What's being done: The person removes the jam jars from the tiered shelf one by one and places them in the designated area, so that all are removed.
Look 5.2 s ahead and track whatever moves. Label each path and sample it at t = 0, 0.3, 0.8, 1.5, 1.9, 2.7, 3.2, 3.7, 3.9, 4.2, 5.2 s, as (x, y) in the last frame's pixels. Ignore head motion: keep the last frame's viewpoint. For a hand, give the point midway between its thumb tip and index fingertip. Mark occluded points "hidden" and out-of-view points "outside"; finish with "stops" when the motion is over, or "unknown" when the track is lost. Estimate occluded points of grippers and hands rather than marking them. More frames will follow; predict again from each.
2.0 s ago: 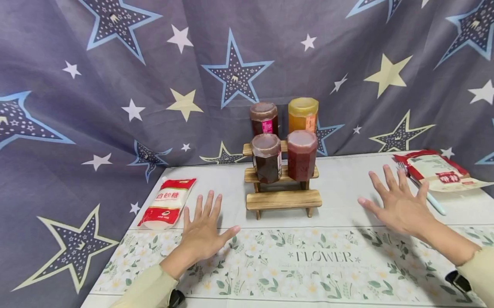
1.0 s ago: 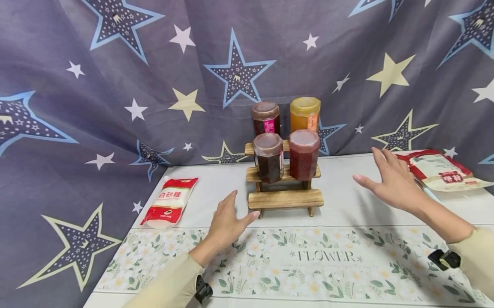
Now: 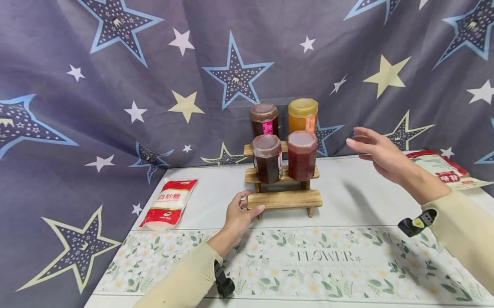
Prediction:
yellow jam jar: (303, 116) (303, 116) (303, 116) (303, 116) (303, 116) (317, 116) (342, 120) (353, 133) (353, 141) (354, 150) (351, 166)
right hand: (343, 134) (329, 125) (311, 112) (298, 110) (297, 111) (310, 106) (334, 110) (344, 126) (344, 134) (347, 143) (343, 159)

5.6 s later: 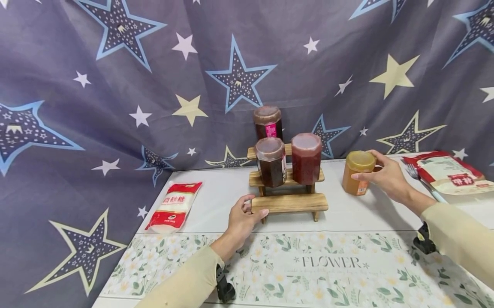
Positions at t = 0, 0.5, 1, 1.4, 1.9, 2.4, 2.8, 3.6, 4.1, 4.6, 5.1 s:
dark jam jar with pink label: (268, 123) (268, 123) (268, 123) (268, 123) (268, 123) (268, 123) (268, 122) (267, 122) (267, 123) (278, 109) (298, 95)
right hand: (350, 165) (356, 143) (339, 120) (319, 112) (292, 110) (278, 109) (267, 112) (259, 119) (258, 119) (266, 99) (287, 87)

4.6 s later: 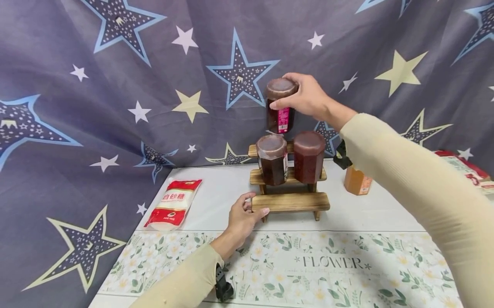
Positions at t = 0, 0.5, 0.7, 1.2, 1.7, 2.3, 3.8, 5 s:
dark jam jar with pink label: (280, 106) (301, 92) (315, 92) (355, 101) (389, 116) (405, 144) (399, 177) (392, 178)
right hand: (269, 96) (290, 84) (303, 83) (345, 91) (382, 100) (396, 128) (395, 163) (377, 138)

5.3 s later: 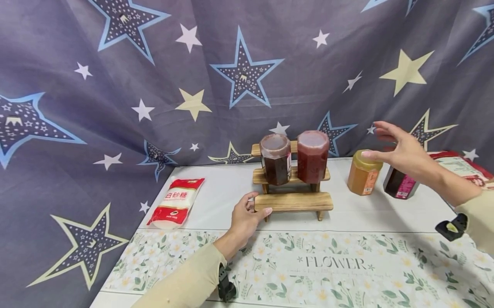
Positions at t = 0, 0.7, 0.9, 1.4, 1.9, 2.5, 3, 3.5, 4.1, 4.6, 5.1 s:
red jam jar: (313, 157) (313, 157) (313, 157) (312, 157) (312, 157) (313, 158) (332, 150) (362, 162) (383, 178) (382, 192) (376, 198)
right hand: (362, 138) (323, 140) (312, 143) (304, 144) (303, 145) (303, 147) (323, 139) (354, 149) (376, 165) (378, 178) (371, 185)

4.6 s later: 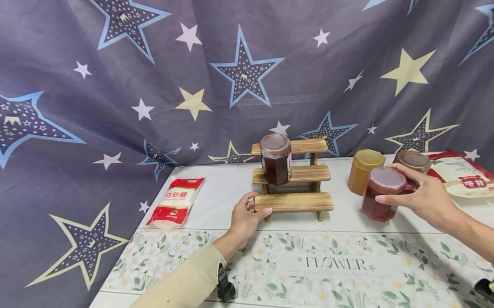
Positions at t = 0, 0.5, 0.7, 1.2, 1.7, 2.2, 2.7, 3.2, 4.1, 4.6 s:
right hand: (378, 179) (372, 186) (371, 187) (373, 188) (371, 185) (369, 167) (338, 156) (305, 152) (268, 148) (267, 148)

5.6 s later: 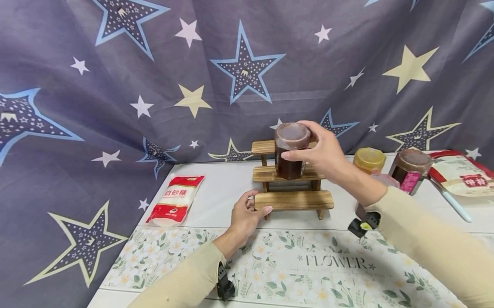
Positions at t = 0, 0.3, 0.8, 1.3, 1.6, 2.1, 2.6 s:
dark brown jam jar with white label: (291, 151) (317, 144) (366, 140) (407, 146) (430, 153) (429, 177) (421, 191)
right hand: (284, 139) (312, 130) (361, 130) (400, 134) (421, 140) (421, 164) (419, 174)

